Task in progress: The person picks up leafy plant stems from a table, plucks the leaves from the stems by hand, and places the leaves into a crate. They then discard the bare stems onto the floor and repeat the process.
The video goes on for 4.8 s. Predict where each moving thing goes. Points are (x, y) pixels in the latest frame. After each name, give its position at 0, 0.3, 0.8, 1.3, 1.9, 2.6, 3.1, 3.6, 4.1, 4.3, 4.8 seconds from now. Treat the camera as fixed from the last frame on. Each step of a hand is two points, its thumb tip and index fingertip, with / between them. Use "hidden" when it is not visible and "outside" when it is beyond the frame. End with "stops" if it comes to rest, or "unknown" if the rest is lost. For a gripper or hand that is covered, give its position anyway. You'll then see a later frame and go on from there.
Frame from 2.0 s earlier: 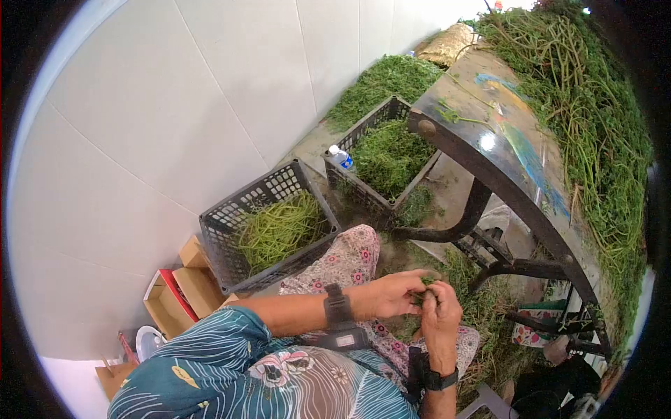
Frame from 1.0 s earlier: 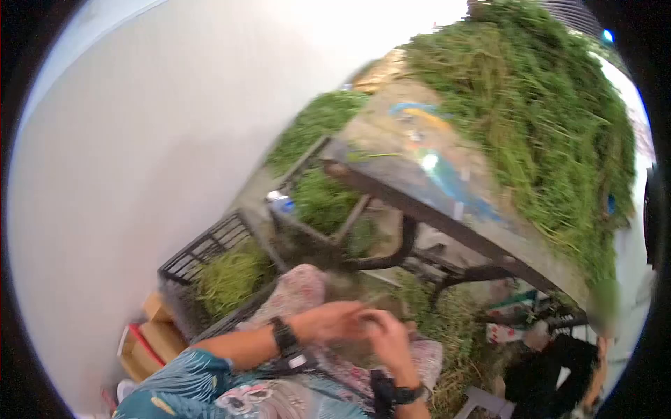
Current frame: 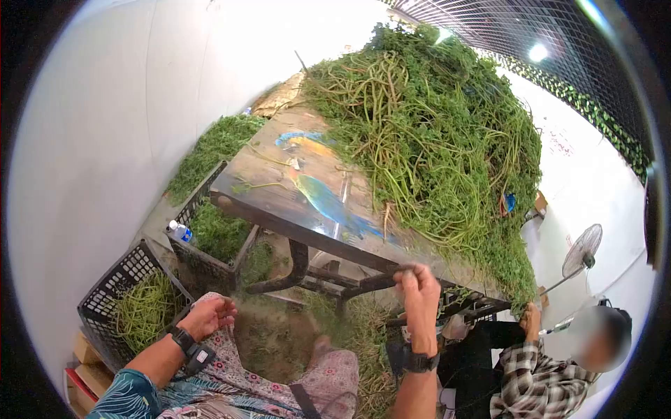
branching leafy stem: hidden (399, 196) (399, 203) (361, 251) (310, 321) (331, 326) (316, 322) (307, 322) (310, 313) stops
left hand: (223, 301)/(228, 302) (221, 302)/(228, 304) (223, 303)/(229, 306) (265, 332)/(273, 324) (275, 322)/(280, 317) (266, 349)/(268, 353) (286, 341)/(289, 328) (284, 338)/(291, 334) (288, 340)/(294, 337) (290, 340)/(295, 335) (284, 332)/(290, 331)
right hand: (406, 276)/(402, 268) (404, 219)/(415, 199) (416, 214)/(415, 209) (386, 269)/(381, 267) (346, 318)/(345, 307) (368, 313)/(358, 309) (295, 331)/(288, 319) (292, 337)/(281, 331) (319, 335)/(319, 323) (316, 337)/(318, 327) (369, 321)/(369, 314)

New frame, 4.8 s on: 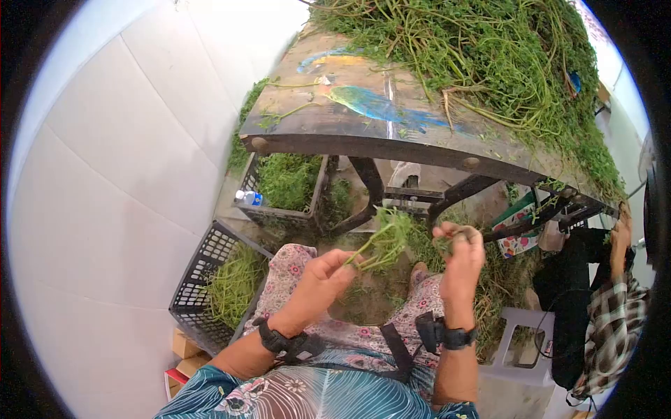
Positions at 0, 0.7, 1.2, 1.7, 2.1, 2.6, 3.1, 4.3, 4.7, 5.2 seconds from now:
branching leafy stem: (382, 242) (399, 246) (368, 249) (380, 253) (383, 252) (378, 255) (373, 256) (387, 293) (378, 287) (362, 275)
left hand: (355, 266)/(363, 264) (371, 287)/(373, 272) (358, 264)/(362, 264) (365, 269)/(368, 269) (377, 272)/(376, 264) (380, 275)/(384, 265) (372, 278)/(375, 263) (391, 288)/(388, 289) (382, 279)/(369, 290) (339, 231)/(349, 256)
right hand: (456, 235)/(454, 226) (403, 252)/(395, 245) (412, 246)/(403, 235) (398, 259)/(395, 245) (391, 263)/(391, 242) (393, 283)/(391, 254) (388, 286)/(379, 269) (402, 279)/(392, 255) (391, 277)/(388, 272) (377, 316)/(372, 311)

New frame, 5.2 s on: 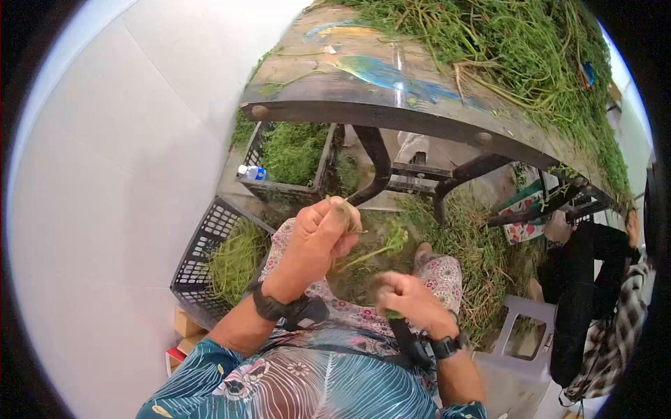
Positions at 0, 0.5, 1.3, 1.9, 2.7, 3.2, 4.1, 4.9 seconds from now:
branching leafy stem: (367, 249) (382, 238) (361, 230) (360, 233) (367, 235) (370, 239) (379, 243) (279, 221)
handful of plucked leaves: (392, 312) (395, 275) (401, 277) (393, 265) (418, 254) (395, 263) hidden (412, 266)
left hand: (343, 200)/(354, 229) (363, 244)/(364, 243) (366, 249)/(372, 250) (363, 243)/(366, 245) (363, 247)/(354, 263) (372, 258)/(369, 272) (373, 257)/(367, 264) (293, 227)/(296, 235)
right hand: (381, 295)/(376, 290) (387, 247)/(379, 249) (396, 246)/(389, 240) (378, 264)/(379, 253) (410, 259)/(405, 248) (390, 272)/(386, 246) (401, 234)/(405, 229) (408, 259)/(407, 255)

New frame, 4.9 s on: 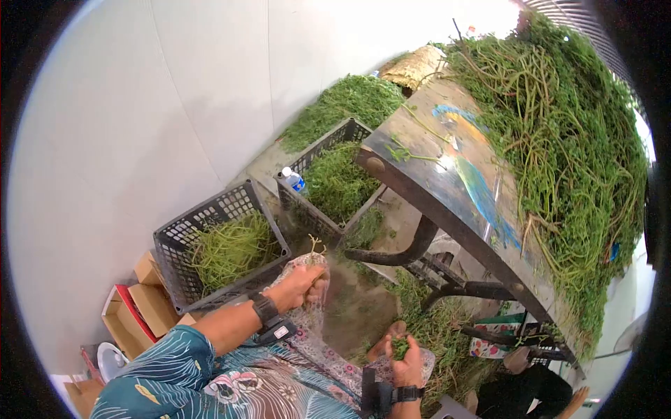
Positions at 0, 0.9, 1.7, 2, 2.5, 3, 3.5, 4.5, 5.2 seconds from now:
branching leafy stem: (315, 257) (305, 256) (295, 269) (321, 279) (367, 307) (370, 313) (310, 271) hidden hidden
long thick green stem: hidden hidden hidden hidden hidden hidden hidden (561, 265) (548, 273)
left hand: (324, 268)/(323, 278) (320, 263)/(323, 272) (303, 273)/(310, 275) (333, 295)/(340, 300) (361, 327)/(353, 337) (358, 329)/(350, 337) (315, 257)/(323, 274) (341, 305)/(341, 304) (329, 284)/(334, 290)
right hand: (400, 340)/(399, 335) (330, 315)/(326, 309) (373, 319)/(367, 323) (408, 304)/(401, 301) (409, 304)/(407, 294) (415, 309)/(409, 306) (381, 329)/(378, 323) (534, 288)/(529, 284) (544, 280)/(550, 272)

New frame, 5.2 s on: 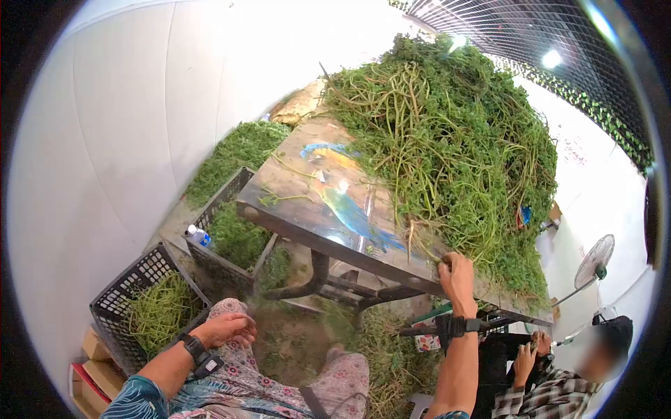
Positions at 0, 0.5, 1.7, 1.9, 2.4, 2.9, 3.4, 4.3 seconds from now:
long thick green stem: (442, 260) (471, 236) (376, 278) (381, 295) (393, 314) (266, 318) (214, 315) (257, 325)
left hand: (246, 322)/(253, 326) (246, 323)/(253, 326) (369, 285)/(380, 275) (383, 296)/(393, 296) (361, 343)/(372, 334) (188, 315)/(205, 331) (233, 334)/(238, 342) (263, 324)/(267, 329)
right hand: (443, 266)/(447, 258) (487, 253)/(487, 250) (397, 285)/(394, 274) (415, 276)/(417, 252) (453, 219)/(461, 210) (465, 231)/(469, 220) (480, 231)/(483, 225) (279, 364)/(274, 352)

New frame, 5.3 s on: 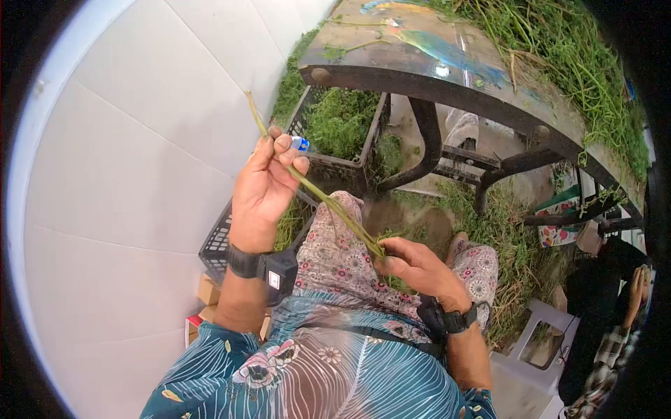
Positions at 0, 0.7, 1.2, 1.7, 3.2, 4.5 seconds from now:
long thick green stem: (323, 197) (349, 203) (333, 192) (321, 192) (379, 210) (371, 208)
leafy branch tips: hidden hidden (447, 238) (426, 248) (424, 250) (430, 255)
left hand: (264, 133)/(273, 131) (336, 170)/(356, 174) (330, 169)/(346, 165) (286, 142)/(302, 148) (358, 195)/(369, 193) (340, 187)/(350, 187)
right hand: (387, 261)/(379, 247) (394, 238)/(394, 228) (482, 209)/(475, 207) (497, 207)/(488, 216) (459, 217)/(454, 212) (460, 217)/(456, 214)

